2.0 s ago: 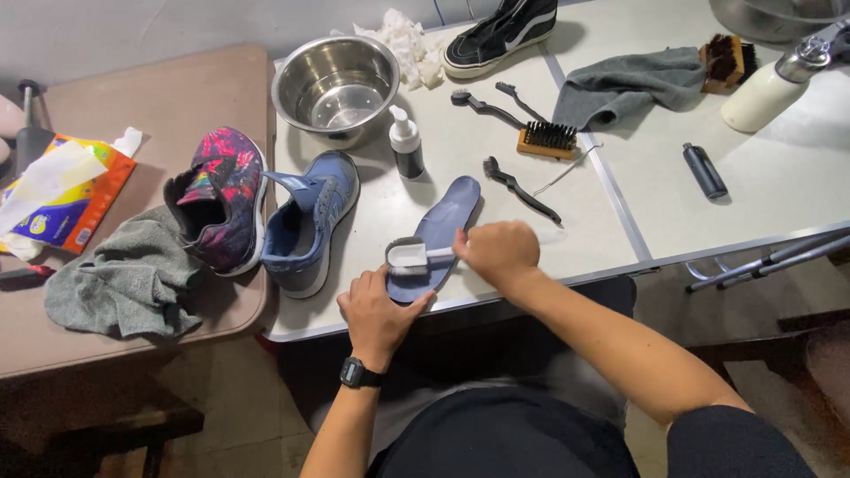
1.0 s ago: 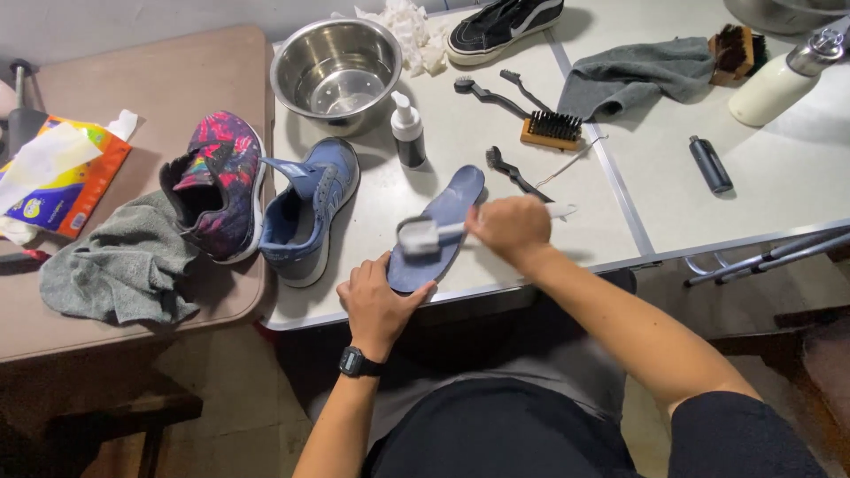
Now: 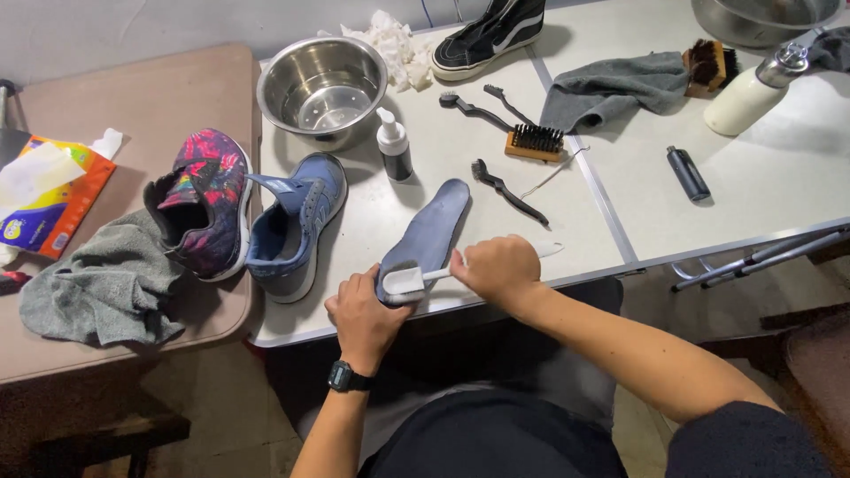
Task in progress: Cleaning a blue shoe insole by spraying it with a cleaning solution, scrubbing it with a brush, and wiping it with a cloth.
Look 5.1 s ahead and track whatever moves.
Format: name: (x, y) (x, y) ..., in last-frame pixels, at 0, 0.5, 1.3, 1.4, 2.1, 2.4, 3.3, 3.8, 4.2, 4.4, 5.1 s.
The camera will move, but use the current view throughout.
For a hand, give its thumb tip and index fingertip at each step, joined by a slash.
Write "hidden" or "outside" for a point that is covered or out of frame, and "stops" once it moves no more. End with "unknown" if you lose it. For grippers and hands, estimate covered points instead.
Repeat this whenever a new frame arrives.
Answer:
white long-handled brush: (465, 268) (498, 220) (504, 198) (489, 218) (491, 212) (516, 188) (461, 240) (451, 210) (450, 193) (450, 197) (478, 172)
right hand: (458, 257)/(477, 266) (488, 206)/(510, 219) (498, 186)/(516, 203) (478, 209)/(498, 224) (488, 198)/(505, 212) (512, 174)/(528, 189) (456, 229)/(474, 238) (441, 202)/(454, 205) (438, 185)/(450, 187) (441, 186)/(453, 188) (461, 176)/(475, 174)

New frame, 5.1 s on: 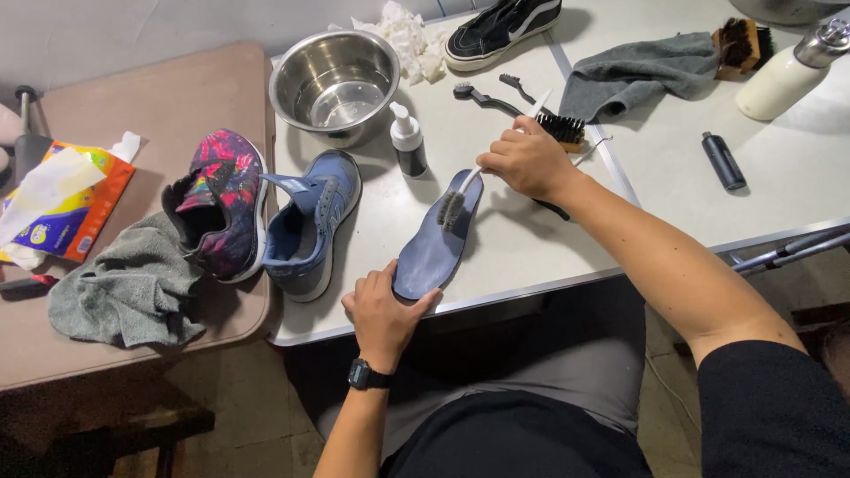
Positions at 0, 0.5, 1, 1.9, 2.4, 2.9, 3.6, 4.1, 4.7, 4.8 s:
white long-handled brush: (494, 159) (455, 195) (500, 182) (505, 175) (473, 206) (504, 181) (498, 210) (517, 213) (523, 239) (523, 239)
right hand: (476, 164)/(491, 162) (451, 196)/(439, 198) (488, 190)/(473, 184) (496, 182)/(482, 180) (473, 211)/(452, 207) (488, 192)/(487, 189) (490, 217)/(476, 220) (505, 217)/(498, 208) (620, 109)/(621, 73) (630, 103)/(629, 102)

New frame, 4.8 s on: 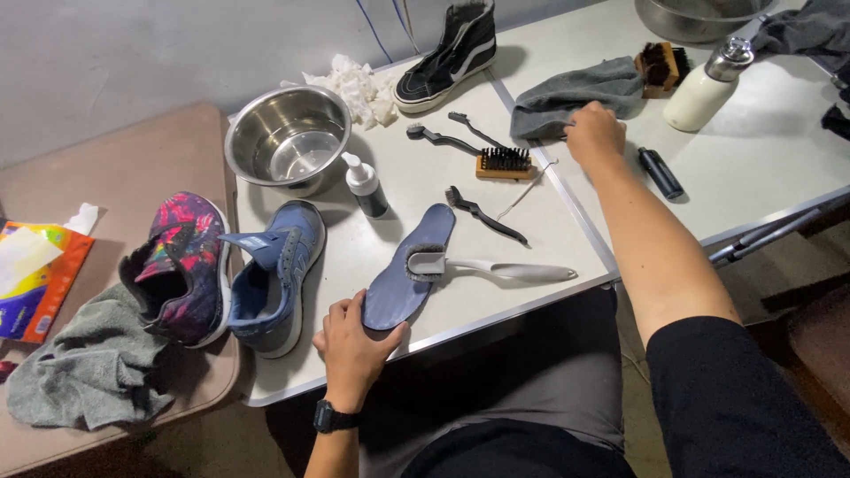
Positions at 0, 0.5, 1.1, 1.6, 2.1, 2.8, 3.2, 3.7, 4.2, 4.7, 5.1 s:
blue shoe insole: (409, 268) (406, 265) (406, 265) (406, 265) (406, 265) (406, 265) (407, 267) (417, 250) (413, 270) (416, 267) (409, 273)
white long-handled brush: (487, 267) (487, 267) (487, 267) (487, 267) (511, 231) (602, 202) stops
gray cloth: (574, 97) (585, 111) (428, 405) (436, 385) (316, 400) (418, 368) (452, 251) (422, 273) (447, 216) (471, 213) (494, 163)
black curved detail brush: (486, 218) (486, 218) (486, 218) (486, 218) (486, 218) (486, 218) (486, 218) (486, 218) (499, 194) (508, 180) (508, 180)
left hand: (404, 325)/(363, 293) (388, 322)/(349, 291) (431, 405)/(423, 375) (365, 408)/(399, 368) (365, 373)/(380, 356) (428, 366)/(408, 328) (412, 324)/(351, 270) (415, 316)/(373, 287) (417, 320)/(372, 284) (421, 319)/(376, 284) (435, 332)/(369, 301)
right hand: (570, 126)/(570, 125) (640, 114)/(638, 101) (434, 387)/(424, 341) (452, 351)/(434, 321) (507, 240)/(508, 224) (467, 364)/(432, 303) (453, 239)/(450, 221) (405, 271)/(402, 267) (431, 208)/(435, 199) (445, 218)/(448, 204) (496, 135)/(516, 157)

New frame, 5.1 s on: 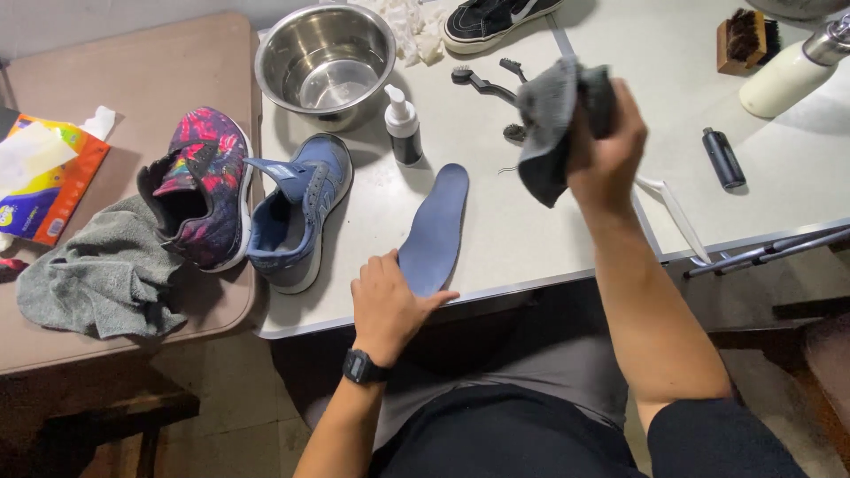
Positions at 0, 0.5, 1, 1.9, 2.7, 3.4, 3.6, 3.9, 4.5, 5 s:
blue shoe insole: (434, 231) (472, 273) (454, 241) (464, 248) (453, 247) (443, 246) (424, 251) stops
gray cloth: (560, 122) (459, 219) (489, 282) (457, 224) (448, 219) (491, 205) (478, 206) stops
gray cloth: (102, 274) (102, 274) (102, 274) (102, 274) (102, 274) (102, 274) (102, 274) (116, 264) (25, 175) (16, 112)
gray cloth: hidden hidden hidden hidden hidden hidden hidden hidden (91, 296) (112, 285)
left hand: (456, 295)/(391, 254) (438, 274)/(457, 200) (441, 267)/(461, 193) (445, 286)/(398, 233) (436, 283)/(405, 239) (447, 280)/(404, 234) (315, 260)/(302, 238) (138, 270)/(123, 263) outside outside
right hand: (569, 90)/(584, 120) (477, 213)/(467, 188) (499, 309)/(488, 302) (426, 259)/(414, 224) (401, 267)/(420, 233) (455, 220)/(460, 201) (450, 222)/(460, 206) (449, 225)/(460, 212) (454, 220)/(457, 203) (453, 220)/(457, 205)

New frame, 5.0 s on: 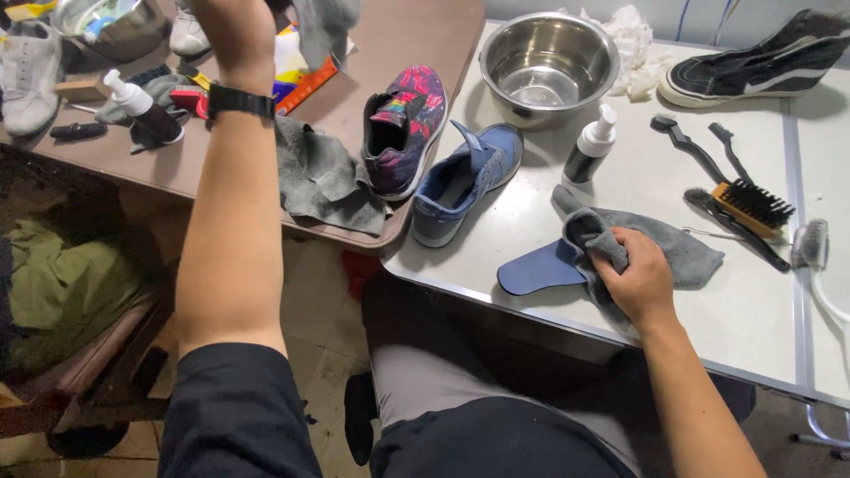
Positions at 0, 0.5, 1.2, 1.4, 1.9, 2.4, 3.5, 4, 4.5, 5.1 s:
blue shoe insole: (558, 264) (558, 264) (558, 264) (558, 264) (562, 263) (563, 260) (557, 268) (595, 240) (592, 248) (594, 264)
gray cloth: (631, 250) (624, 253) (624, 254) (620, 252) (625, 240) (653, 240) (591, 247) (551, 269) (544, 282) (680, 245)
gray cloth: (319, 24) (484, 178) (469, 64) (446, 118) stops
left hand: outside (508, 41)/(477, 47) outside (437, 87)/(435, 92) (534, 322)/(537, 294) (526, 322)/(529, 285) (549, 338)/(547, 306) (523, 312)/(529, 308) (514, 305)/(521, 302) (580, 301)/(573, 250)
right hand: (593, 252)/(603, 241) (590, 254)/(600, 243) (590, 257)/(602, 243) (587, 255)/(599, 241) (623, 239)/(635, 208) (632, 241)/(611, 227) (582, 237)/(590, 207) (550, 292)/(532, 268) (544, 312)/(521, 294) (711, 275)/(722, 255)

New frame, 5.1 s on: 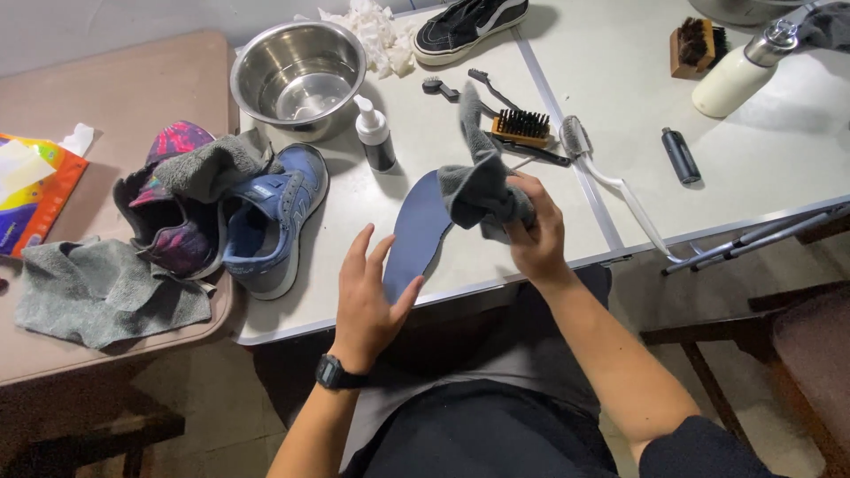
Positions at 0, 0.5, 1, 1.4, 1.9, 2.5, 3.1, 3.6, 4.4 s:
blue shoe insole: (417, 236) (407, 236) (399, 239) (377, 229) (385, 227) (408, 239) (406, 238) (413, 234) (411, 232)
white long-handled brush: (615, 183) (615, 183) (615, 183) (611, 172) (507, 187) (480, 232) (480, 243) (465, 235) (462, 227)
gray cloth: (483, 183) (493, 205) (493, 205) (493, 205) (504, 169) stops
left hand: (420, 276)/(389, 234) (410, 281)/(375, 234) (388, 280)/(362, 243) (373, 281)/(329, 245) (375, 277)/(340, 240) (395, 285)/(364, 244) (394, 287)/(378, 253) (394, 285)/(397, 265) (398, 284)/(384, 278)
right hand: (501, 202)/(501, 181) (644, 158)/(665, 136) (595, 166)/(615, 145) (601, 163)/(608, 155) (488, 172)/(486, 182) (458, 223)/(465, 240) (453, 227)/(465, 241) (426, 219)/(442, 220) (443, 210)/(436, 212)

